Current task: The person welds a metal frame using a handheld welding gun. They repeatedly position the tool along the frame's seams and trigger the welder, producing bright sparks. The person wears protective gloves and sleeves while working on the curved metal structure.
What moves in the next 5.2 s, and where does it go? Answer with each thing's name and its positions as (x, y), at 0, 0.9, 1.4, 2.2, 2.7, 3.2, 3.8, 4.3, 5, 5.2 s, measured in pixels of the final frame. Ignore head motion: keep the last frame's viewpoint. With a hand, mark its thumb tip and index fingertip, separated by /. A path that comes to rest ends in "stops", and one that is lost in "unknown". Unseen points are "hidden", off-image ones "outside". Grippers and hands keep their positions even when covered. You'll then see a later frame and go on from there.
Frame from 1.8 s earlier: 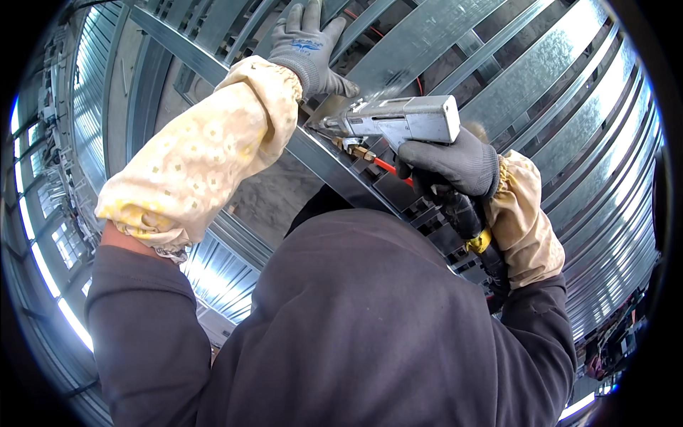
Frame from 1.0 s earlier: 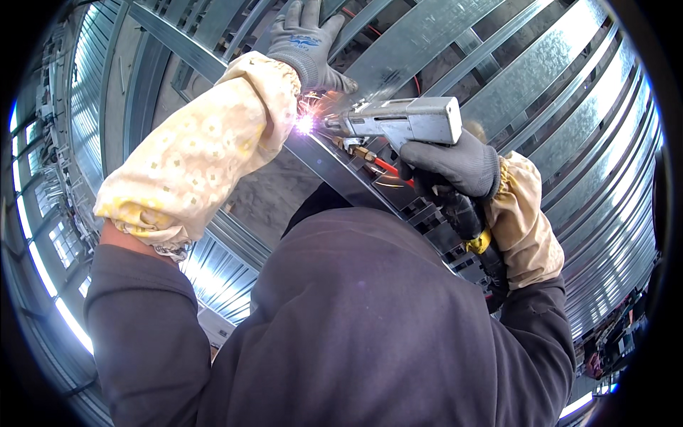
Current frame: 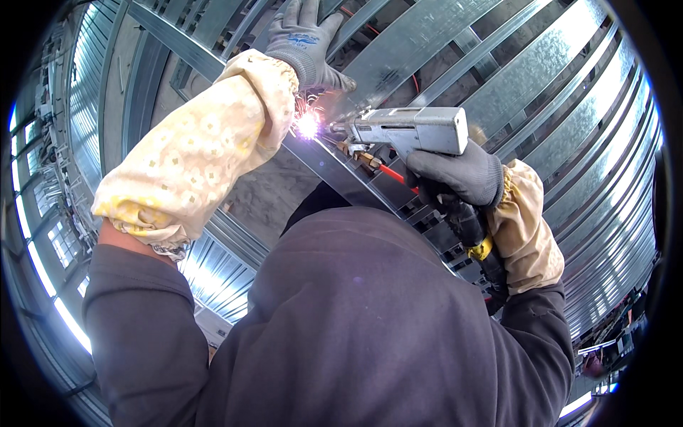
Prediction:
silver handheld welding gun with hose: (413, 132) (420, 142) (423, 147) (428, 155) (431, 161) (435, 167) (437, 169) (446, 169) (410, 129) (401, 116)
right hand: (408, 156)/(404, 162) (416, 167)/(409, 164) (419, 174)/(410, 170) (425, 183)/(417, 174) (429, 188)/(420, 185) (431, 194)/(423, 194) (435, 197)/(424, 186) (444, 197)/(429, 183) (407, 155)/(396, 149) (399, 142)/(390, 130)

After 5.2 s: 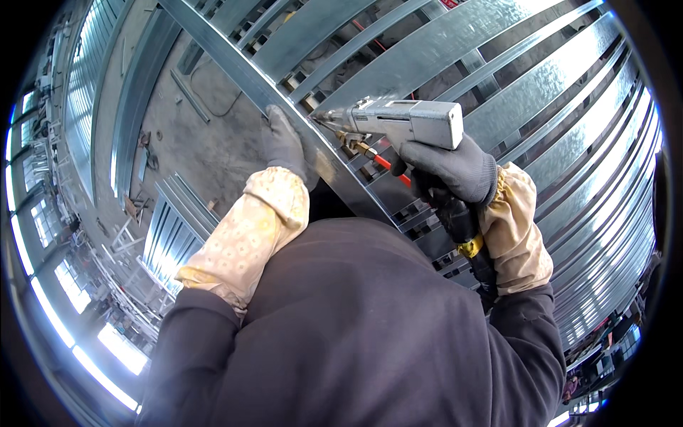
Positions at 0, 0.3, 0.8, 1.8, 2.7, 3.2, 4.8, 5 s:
silver handheld welding gun with hose: (409, 124) (405, 123) (416, 129) (449, 201) (443, 192) (445, 193) (449, 201) (449, 202)
left hand: (270, 107)/(277, 108) (269, 107)/(280, 103) (275, 101)/(276, 104) (398, 122)/(410, 48) unknown
right hand: (406, 147)/(395, 136) (400, 147)/(393, 142) (413, 155)/(399, 142) (448, 226)/(434, 209) (441, 217)/(430, 201) (441, 219)/(430, 203) (445, 225)/(434, 212) (445, 226)/(435, 211)

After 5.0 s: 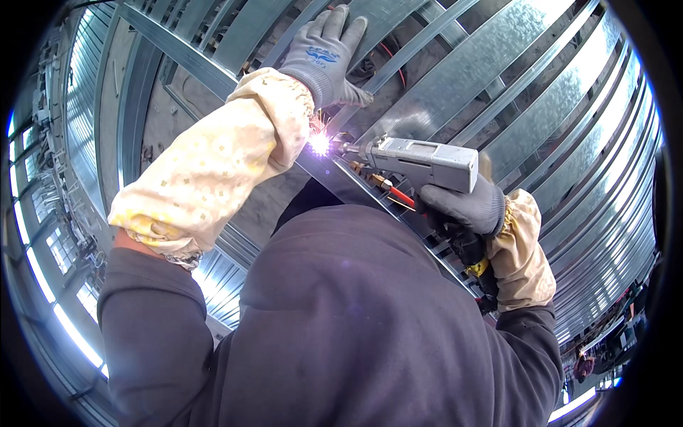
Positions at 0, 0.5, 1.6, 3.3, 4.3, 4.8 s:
silver handheld welding gun with hose: (426, 165) (428, 168) (600, 353) hidden hidden hidden
left hand: (364, 92)/(365, 15) (364, 93)/(365, 15) (348, 196)/(350, 191) (362, 183)/(369, 167) (370, 191)/(369, 174) (370, 185)/(370, 170)
right hand: (422, 192)/(413, 178) (427, 195)/(416, 186) (583, 382)/(578, 350) unknown

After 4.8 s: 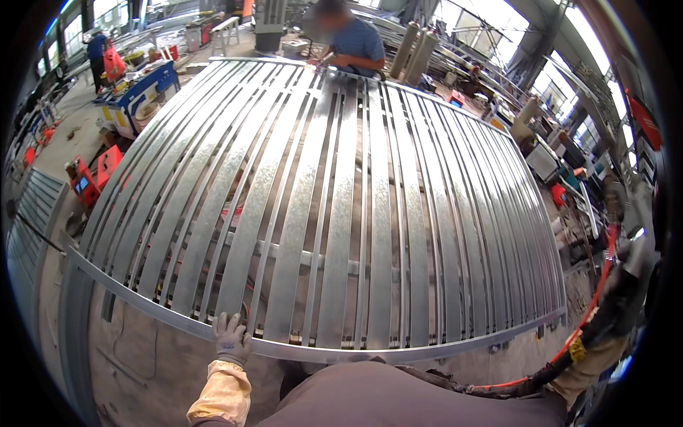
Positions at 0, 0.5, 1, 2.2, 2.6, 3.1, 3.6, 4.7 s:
silver handheld welding gun with hose: (630, 219) (389, 265) (337, 327) (262, 287) (256, 305) (262, 334) (270, 331) (276, 330)
left hand: (248, 337)/(243, 329) (241, 341)/(236, 337) (252, 300)/(245, 288) (249, 280)/(260, 263) (253, 285)/(261, 267) (256, 281)/(258, 268) (255, 279)/(256, 268) (255, 272)/(255, 249)
right hand: (643, 263)/(629, 244) (399, 277)/(379, 267) (345, 341)/(326, 329) (265, 295)/(258, 298) (258, 313)/(259, 317) (268, 342)/(260, 340) (275, 339)/(273, 344) (280, 339)/(276, 343)

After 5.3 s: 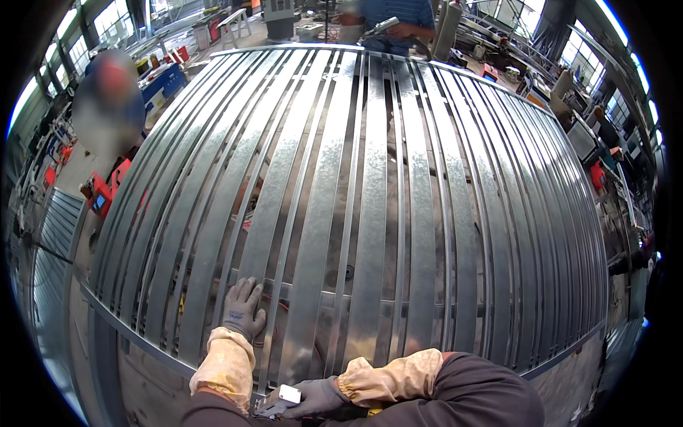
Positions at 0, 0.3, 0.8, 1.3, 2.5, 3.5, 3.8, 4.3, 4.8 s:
silver handheld welding gun with hose: (280, 401) (284, 394) (285, 391) (286, 391) (285, 395) (282, 393) (281, 394) (285, 394) (295, 371)
left hand: (261, 314)/(260, 287) (260, 315)/(258, 289) (261, 314)/(258, 287) (262, 313)/(259, 287) (260, 314)/(258, 288) (260, 315)/(258, 288) (260, 315)/(259, 289) (263, 315)/(261, 288) (269, 303)/(269, 270)
right hand: (283, 416)/(275, 409) (285, 410)/(269, 402) (285, 409)/(269, 401) (287, 412)/(274, 404) (287, 409)/(271, 402) (288, 407)/(290, 406) (286, 408)/(269, 401) (289, 407)/(278, 399) (299, 406)/(282, 386)

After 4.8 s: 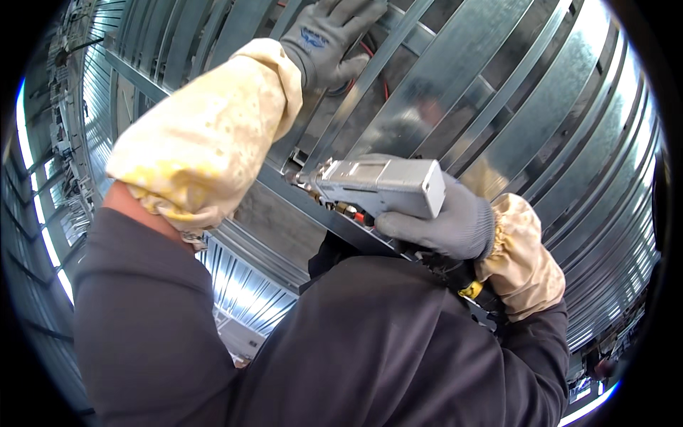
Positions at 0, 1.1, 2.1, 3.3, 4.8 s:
silver handheld welding gun with hose: (379, 188) (324, 139) (332, 144) (331, 149) (352, 154)
left hand: (364, 59)/(384, 7) (371, 65)/(404, 35) (383, 72)/(413, 40) unknown
right hand: (359, 257)/(345, 208) (318, 163)/(315, 160) (327, 164)/(325, 156) (327, 176)/(320, 156) (350, 179)/(341, 163)

